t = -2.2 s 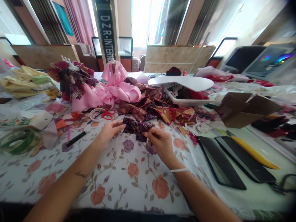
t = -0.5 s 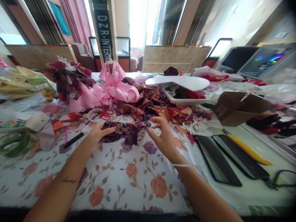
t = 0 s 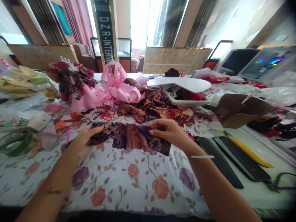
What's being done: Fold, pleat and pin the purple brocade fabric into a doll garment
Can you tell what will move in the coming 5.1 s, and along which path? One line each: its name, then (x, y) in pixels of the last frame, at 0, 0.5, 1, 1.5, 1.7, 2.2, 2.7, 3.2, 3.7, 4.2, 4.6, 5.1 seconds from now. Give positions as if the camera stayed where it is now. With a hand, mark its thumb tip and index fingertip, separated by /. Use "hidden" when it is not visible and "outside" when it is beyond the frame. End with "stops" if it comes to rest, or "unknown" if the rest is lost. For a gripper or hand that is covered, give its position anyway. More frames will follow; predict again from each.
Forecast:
purple brocade fabric: (129, 136) (130, 150) (141, 147) (135, 146) (134, 146) (135, 147) (136, 149) (137, 149) (137, 149) (137, 150) stops
white tape strip: (203, 157) (189, 163) (188, 165) (195, 177) (191, 177) (193, 175) (189, 176) (191, 173) (193, 173) (193, 174) (192, 170) (191, 171)
left hand: (106, 128)/(106, 127) (107, 139)/(105, 133) (138, 152)/(143, 155) (138, 157)/(140, 160) (135, 160)/(139, 161) (136, 159)/(137, 155) (136, 145)/(138, 139) (140, 153)/(141, 149) (140, 149)/(142, 149) (142, 149)/(145, 144) (144, 142)/(143, 144) (144, 143)/(145, 144)
right hand: (150, 131)/(149, 130) (150, 140)/(149, 134) (153, 139)/(151, 135) (148, 151)/(146, 151) (145, 159)/(143, 157) (145, 158)/(142, 155) (145, 157)/(143, 153) (148, 152)/(144, 151) (150, 147)/(145, 148) (148, 158)/(147, 154) (149, 146)/(149, 149) (150, 141)/(147, 140)

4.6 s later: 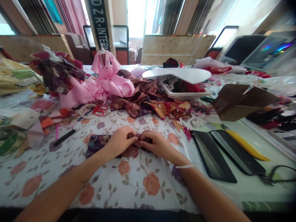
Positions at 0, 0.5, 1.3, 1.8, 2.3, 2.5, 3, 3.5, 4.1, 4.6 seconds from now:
purple brocade fabric: (130, 149) (131, 146) (124, 146) stops
red-handled scissors: (97, 111) (97, 111) (97, 111) (97, 111) (96, 109) (99, 110) (132, 146) (129, 148) (134, 147) (129, 149)
white tape strip: (184, 166) (183, 168) (182, 165) (131, 132) (93, 108) (98, 110) (117, 129) (118, 133) (118, 136) hidden
left hand: (137, 138)/(135, 139) (136, 139)/(137, 139) (174, 166)/(176, 169) (137, 138)/(138, 141) (91, 114)/(93, 114) (96, 117)/(97, 115) (113, 132)/(114, 131) (116, 136)/(116, 137) (115, 135)/(116, 136) (116, 132)/(113, 122)
right hand: (141, 142)/(141, 145) (142, 136)/(140, 135) (163, 118)/(159, 116) (149, 121)/(145, 120) (99, 112)/(99, 111) (103, 113)/(104, 113) (128, 150)/(136, 156) (121, 151)/(132, 157) (128, 148)/(137, 156) (131, 152)/(133, 154)

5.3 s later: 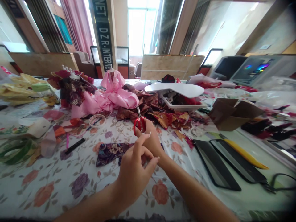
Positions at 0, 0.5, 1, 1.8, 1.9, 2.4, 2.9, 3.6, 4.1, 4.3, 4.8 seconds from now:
purple brocade fabric: (119, 153) (119, 153) (119, 153) (119, 153) (119, 153) (136, 149) (132, 148) stops
red-handled scissors: (140, 120) (131, 116) (112, 127) stops
white tape strip: hidden hidden (143, 135) (189, 169) (186, 169) (180, 173) (178, 174) (177, 178) (177, 180) (175, 183) (180, 175)
small white tape piece: (150, 133) (135, 122) (117, 132) (149, 145) (152, 142) hidden hidden hidden hidden hidden hidden
left hand: (157, 157)/(150, 136) (147, 145)/(132, 123) (118, 139)/(118, 134) (147, 153)/(148, 147) (144, 153)/(146, 148) (142, 160)/(144, 158) (140, 160)/(141, 159) (141, 164)/(145, 165) (141, 168)/(146, 162) (141, 167)/(145, 164) (139, 172)/(147, 166)
right hand: (137, 128)/(140, 120) (131, 124)/(131, 115) (120, 124)/(119, 126) (151, 141)/(151, 145) (153, 140)/(153, 144) (146, 155)/(144, 159) (146, 157)/(144, 160) (145, 157)/(144, 161) (145, 158)/(144, 161) (145, 158)/(145, 160) (150, 146)/(151, 149)

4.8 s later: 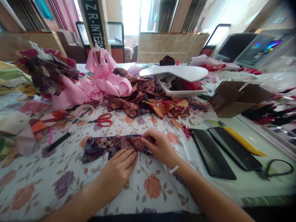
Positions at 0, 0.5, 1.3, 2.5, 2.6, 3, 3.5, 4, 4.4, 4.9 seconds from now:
purple brocade fabric: (122, 144) (122, 143) (125, 140) (133, 136) (129, 142) (124, 152) (128, 149) (129, 154) (128, 157) (127, 154)
white tape strip: (174, 170) (177, 171) (195, 164) (177, 181) (177, 180) (207, 167) (208, 152) (175, 161) (168, 164) (169, 165)
small white tape piece: hidden hidden hidden (144, 141) (142, 141) (141, 140) (138, 138) (136, 136) (135, 137) (135, 129)
left hand: (130, 166)/(140, 159) (130, 168)/(141, 158) (132, 159)/(134, 156) (134, 139)/(136, 139) (133, 125)/(134, 127) (140, 141)/(136, 141) (142, 134)/(141, 132) (128, 133)/(127, 128) (132, 135)/(124, 126) (130, 133)/(123, 117)
right hand: (143, 138)/(144, 142) (141, 139)/(143, 143) (146, 158)/(145, 162) (141, 142)/(139, 141) (138, 145)/(136, 142) (151, 147)/(155, 157) (162, 139)/(152, 141) (139, 139)/(135, 135) (135, 138)/(135, 135) (134, 132)/(135, 127)

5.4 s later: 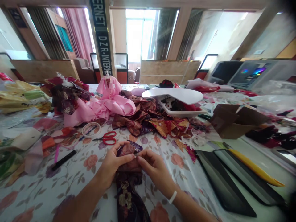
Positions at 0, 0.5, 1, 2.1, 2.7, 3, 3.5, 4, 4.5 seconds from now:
left hand: (135, 154)/(129, 142) (134, 158)/(132, 146) (135, 159)/(133, 148) (134, 159)/(133, 152) (133, 159)/(131, 151) (132, 160)/(130, 152) (132, 160)/(128, 152) (135, 160)/(128, 152) (136, 161)/(130, 152)

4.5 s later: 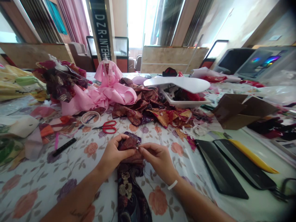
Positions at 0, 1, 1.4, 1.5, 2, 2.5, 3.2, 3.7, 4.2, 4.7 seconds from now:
white tape strip: (172, 185) (171, 185) (171, 186) (171, 185) (170, 186) (165, 188) (163, 190) (176, 176) (222, 129) (191, 167)
small white tape piece: (137, 148) (137, 148) (137, 149) (137, 148) (136, 148) (137, 147) (137, 147) (166, 143) hidden hidden
left hand: (136, 150)/(131, 141) (133, 149)/(128, 141) (135, 149)/(128, 141) (135, 149)/(128, 141) (134, 148)/(128, 142) (133, 148)/(128, 141) (134, 149)/(129, 142) (133, 147)/(126, 139) (133, 144)/(125, 137) (133, 143)/(126, 137)
right hand: (140, 148)/(138, 150) (139, 149)/(137, 149) (139, 149)/(137, 150) (139, 149)/(137, 150) (139, 148)/(137, 149) (143, 146)/(140, 144) (141, 150)/(135, 148) (159, 134)/(155, 136) (201, 115)/(200, 118) (149, 136)/(149, 145)

